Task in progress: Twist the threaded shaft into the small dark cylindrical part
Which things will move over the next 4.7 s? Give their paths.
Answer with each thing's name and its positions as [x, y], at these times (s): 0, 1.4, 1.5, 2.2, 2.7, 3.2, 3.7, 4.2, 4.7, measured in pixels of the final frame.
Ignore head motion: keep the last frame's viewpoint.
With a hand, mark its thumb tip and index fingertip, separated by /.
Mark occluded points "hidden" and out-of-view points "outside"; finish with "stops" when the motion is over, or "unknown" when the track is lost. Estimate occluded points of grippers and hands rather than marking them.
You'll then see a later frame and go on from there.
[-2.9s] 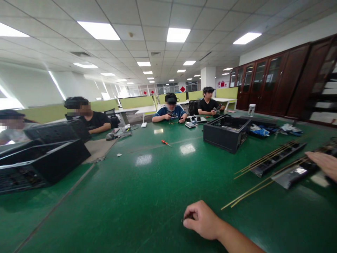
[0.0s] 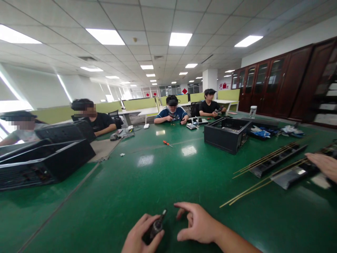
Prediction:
dark cylindrical part with threaded shaft: [157, 226] [172, 224] [172, 224] [172, 222] stops
left hand: [167, 226]/[168, 215] [175, 229]/[176, 217] [175, 229]/[176, 217] [175, 228]/[176, 217] [175, 228]/[176, 217] [174, 227]/[176, 216] stops
right hand: [177, 245]/[173, 206] [179, 223]/[176, 224] [179, 223]/[177, 223] [181, 224]/[178, 224] [181, 224]/[178, 224] [182, 224]/[178, 224] stops

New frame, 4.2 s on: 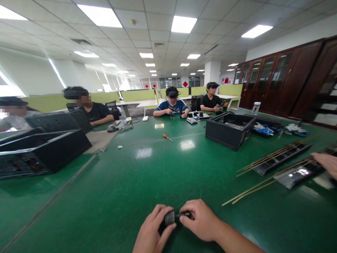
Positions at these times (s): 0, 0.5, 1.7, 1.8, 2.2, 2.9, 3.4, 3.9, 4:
dark cylindrical part with threaded shaft: [171, 218] [170, 217] [168, 215] [167, 216] [167, 215] [166, 214] stops
left hand: [173, 223]/[174, 211] [171, 223]/[173, 211] [169, 221]/[171, 208] [169, 221]/[171, 208] [169, 220]/[170, 208] [167, 218]/[169, 207] stops
right hand: [181, 220]/[178, 220] [182, 218]/[179, 220] [182, 215]/[181, 217] [183, 215]/[181, 218] [183, 214]/[181, 217] [184, 212]/[183, 215] [186, 212]/[184, 214] stops

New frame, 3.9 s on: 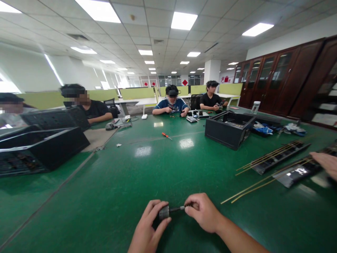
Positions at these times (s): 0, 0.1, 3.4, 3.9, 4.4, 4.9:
dark cylindrical part with threaded shaft: [164, 213] [163, 213] hidden hidden [166, 232] [166, 234]

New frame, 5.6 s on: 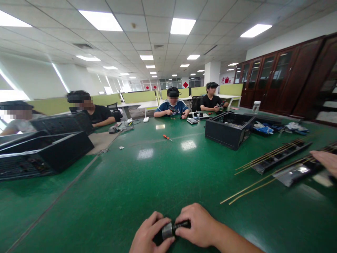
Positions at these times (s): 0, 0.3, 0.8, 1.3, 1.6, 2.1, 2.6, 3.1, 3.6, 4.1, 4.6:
right hand: [177, 234]/[174, 230] [177, 234]/[174, 231] [177, 233]/[175, 230] [178, 231]/[176, 229] [178, 231]/[176, 229] [179, 230]/[177, 228] [179, 229]/[177, 227] [180, 227]/[179, 227] [182, 225]/[179, 224] stops

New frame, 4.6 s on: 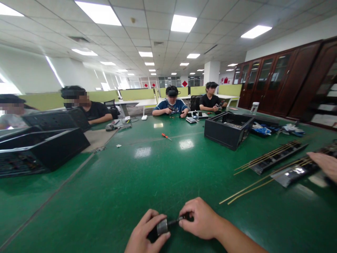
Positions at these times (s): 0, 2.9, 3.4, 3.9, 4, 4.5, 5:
right hand: [181, 223]/[179, 222] [173, 252]/[166, 241] outside/[164, 244] [174, 244]/[170, 204] [174, 237]/[171, 210] [177, 232]/[174, 226] [178, 232]/[176, 227]

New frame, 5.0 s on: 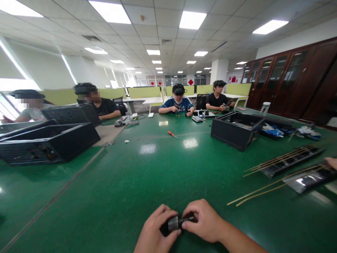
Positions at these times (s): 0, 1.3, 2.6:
left hand: [175, 229]/[179, 218] [174, 229]/[178, 217] [174, 224]/[176, 212]
right hand: [184, 228]/[182, 223] [186, 226]/[184, 221] [188, 221]/[186, 216]

